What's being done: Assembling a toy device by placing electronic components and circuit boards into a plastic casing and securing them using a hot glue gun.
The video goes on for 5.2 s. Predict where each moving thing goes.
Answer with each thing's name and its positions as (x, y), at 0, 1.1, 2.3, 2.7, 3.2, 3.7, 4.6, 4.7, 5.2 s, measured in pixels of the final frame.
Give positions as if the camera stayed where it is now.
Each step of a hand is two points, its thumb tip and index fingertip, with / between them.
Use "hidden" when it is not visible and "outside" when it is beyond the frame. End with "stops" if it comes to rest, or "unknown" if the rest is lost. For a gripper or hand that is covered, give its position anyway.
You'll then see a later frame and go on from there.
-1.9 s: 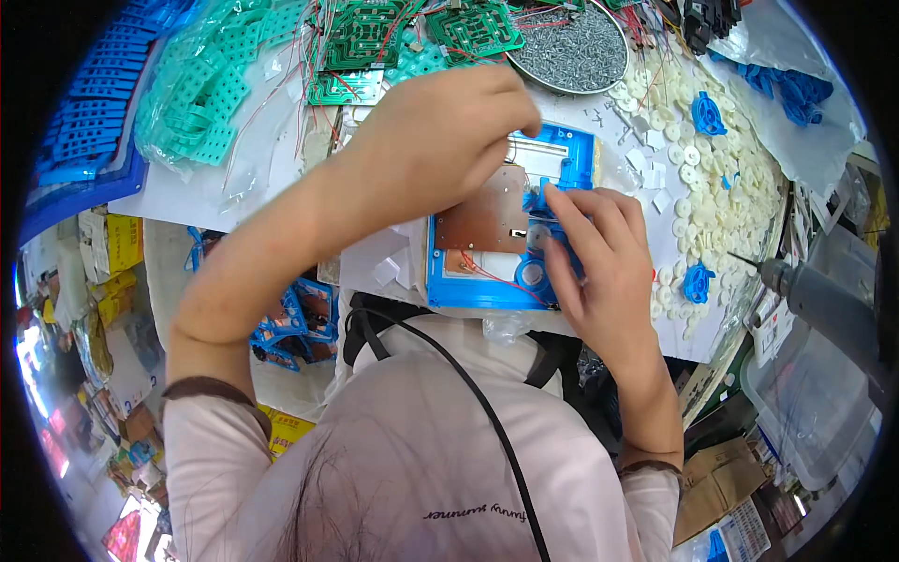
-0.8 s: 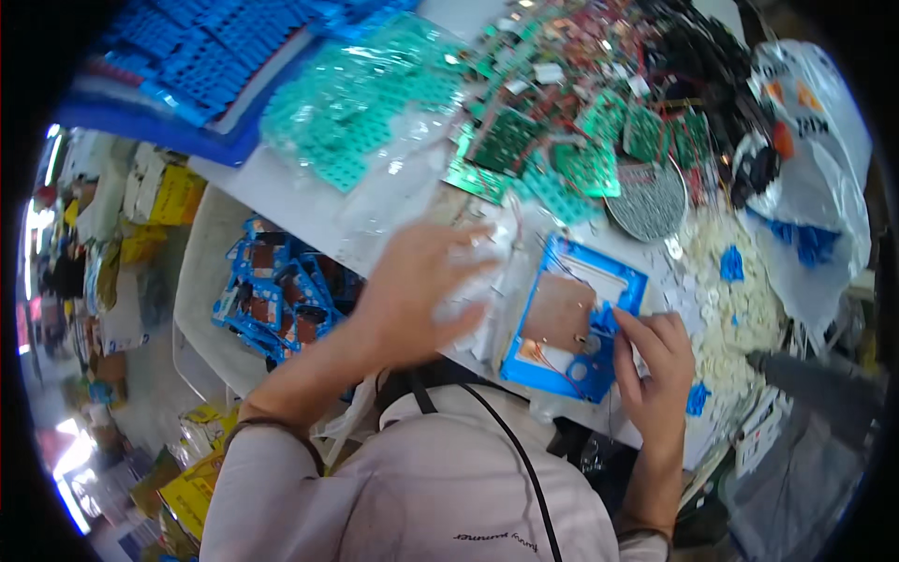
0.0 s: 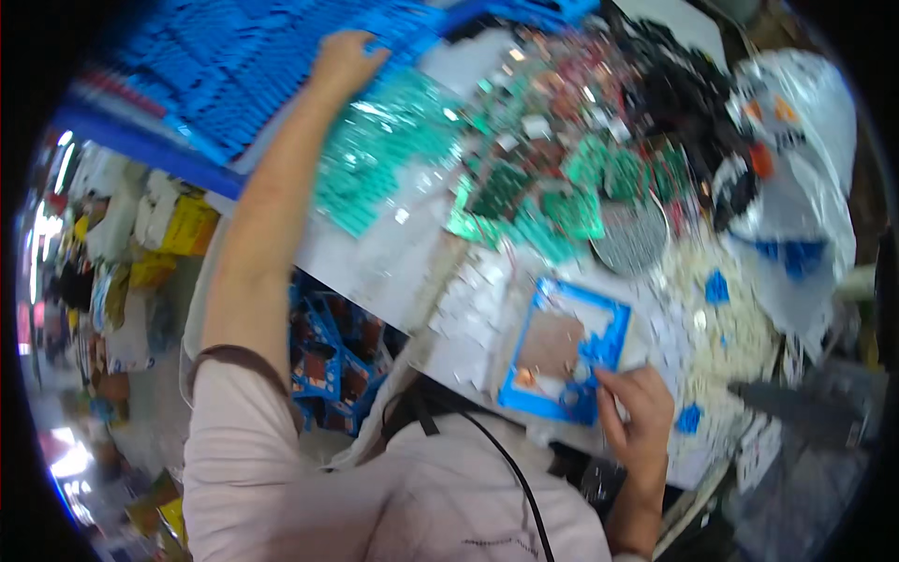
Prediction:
black plastic module with wires: hidden hidden (617, 334) (577, 352) (569, 356) (566, 346) (568, 359) stops
left hand: (387, 52)/(370, 35) (532, 337)/(537, 323) (552, 308)/(555, 298) (545, 316)/(548, 304) (558, 312)/(556, 302) (561, 308)/(562, 302) (560, 328)/(553, 321) stops
right hand: (603, 392)/(604, 375) (562, 292)/(559, 278) (619, 300)/(601, 278) (574, 343)/(586, 313) (575, 375)/(587, 331) (570, 344)/(585, 295) (580, 377)/(598, 338) stops

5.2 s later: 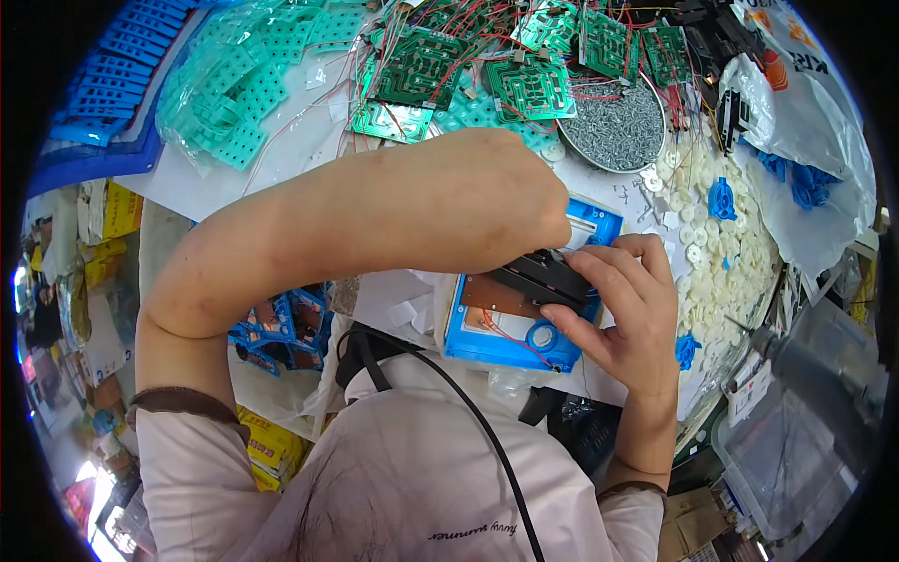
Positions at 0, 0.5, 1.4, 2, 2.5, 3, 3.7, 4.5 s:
black plastic module with wires: (542, 278) (559, 287) (545, 271) (535, 282) (530, 278) (541, 273) (531, 267) (531, 267)
gray electric screwdriver: (826, 386) (826, 386) (826, 386) (826, 386) (826, 386) (826, 386) (826, 386) (738, 456)
left hand: (517, 249)/(508, 235) (500, 301)/(500, 270) (533, 255)/(514, 248) (534, 249)/(517, 234) (536, 242)/(517, 231) (538, 229)/(521, 221) (615, 129)/(609, 129) (548, 311)/(554, 301)
right hand: (553, 311)/(575, 260) (555, 308)/(549, 263) (561, 316)/(559, 266) (563, 304)/(569, 253) (557, 307)/(553, 258) (559, 299)/(573, 243) (814, 467)/(844, 405) (691, 530)/(751, 455)

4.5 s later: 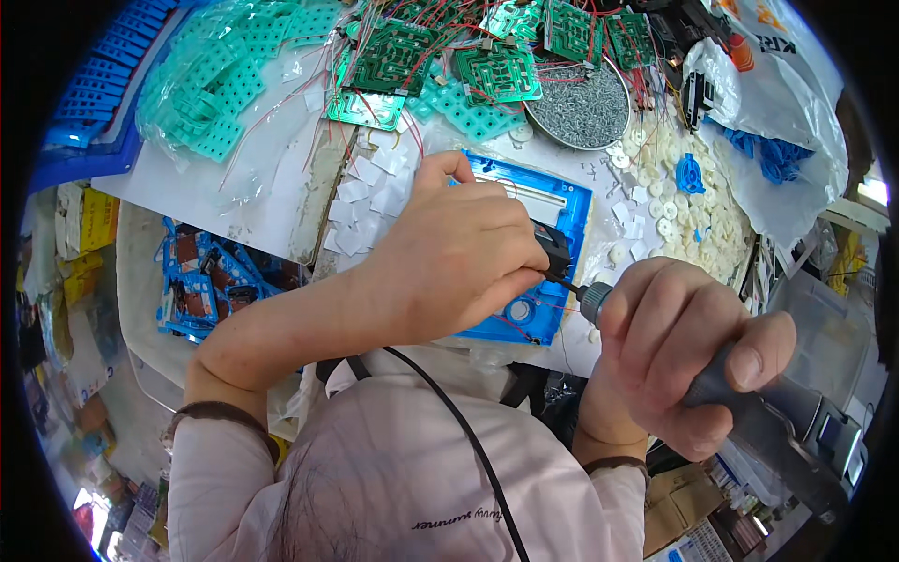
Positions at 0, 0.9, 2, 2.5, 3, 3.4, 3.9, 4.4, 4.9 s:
black plastic module with wires: (551, 250) (515, 248) (521, 245) (521, 249) (530, 252) (511, 252) (512, 250) (510, 249) (522, 236)
gray electric screwdriver: (730, 393) (700, 343) (675, 354) (724, 341) (725, 367) (718, 355) (699, 349) (686, 351) (802, 276)
left hand: (523, 282)/(529, 270) (484, 275)/(505, 229) (494, 275)/(514, 227) (494, 279)/(501, 235) (507, 261)/(508, 246) (481, 284)/(495, 230) (481, 282)/(501, 232) (486, 278)/(505, 231) (493, 265)/(507, 210)
right hand: (697, 468)/(744, 377) (638, 361)/(670, 252) (571, 366)/(619, 269) (696, 381)/(720, 279) (697, 428)/(727, 331) (680, 389)/(709, 291) (605, 361)/(649, 264) (522, 323)/(578, 244) (547, 272)/(589, 222)

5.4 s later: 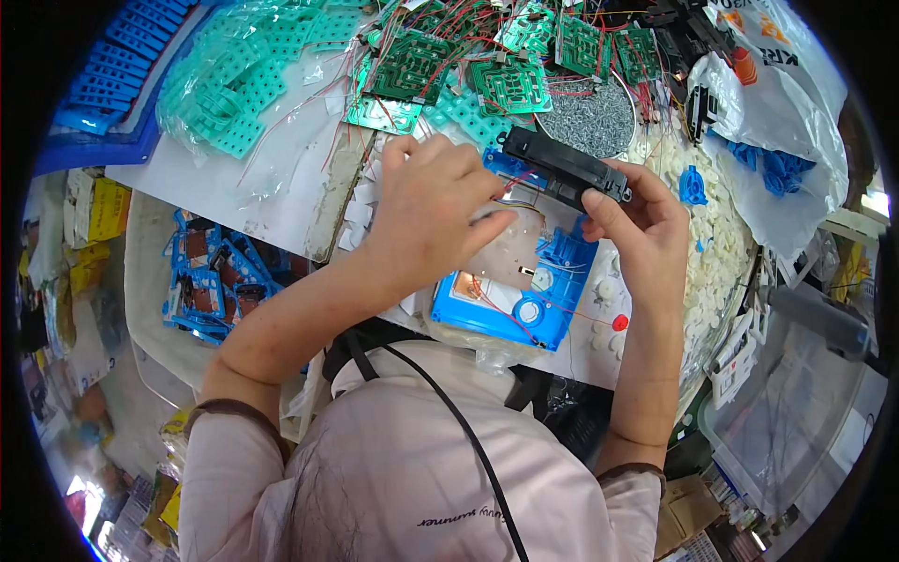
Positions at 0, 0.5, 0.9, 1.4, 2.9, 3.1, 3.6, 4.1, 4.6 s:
blue plastic toy casing with brown circuit board: (517, 256) (517, 256) (517, 256) (517, 256) (517, 256) (517, 256) (517, 256) (513, 264) (194, 287)
black plastic module with wires: (565, 167) (548, 210) (539, 200) (546, 210) hidden (572, 216) (563, 216) (564, 216) (164, 252)
gray electric screwdriver: (823, 320) (823, 320) (823, 320) (823, 320) (783, 327) (770, 363) (772, 266) (744, 199) (807, 251)
left hand: (498, 219)/(493, 196) (484, 268)/(500, 253) (475, 266)/(487, 247) (487, 257)/(490, 245) (564, 238)/(577, 234) (556, 265)/(569, 259) (536, 233)/(557, 207) (543, 229)/(563, 201) (157, 277)/(159, 217)
right hand: (585, 196)/(596, 163) (576, 209)/(574, 202) (554, 235)/(580, 169) (558, 241)/(572, 187) (764, 337)/(807, 249) (753, 386)/(790, 297) (706, 221)/(732, 184) (636, 181)/(658, 146) (749, 208)/(752, 194)

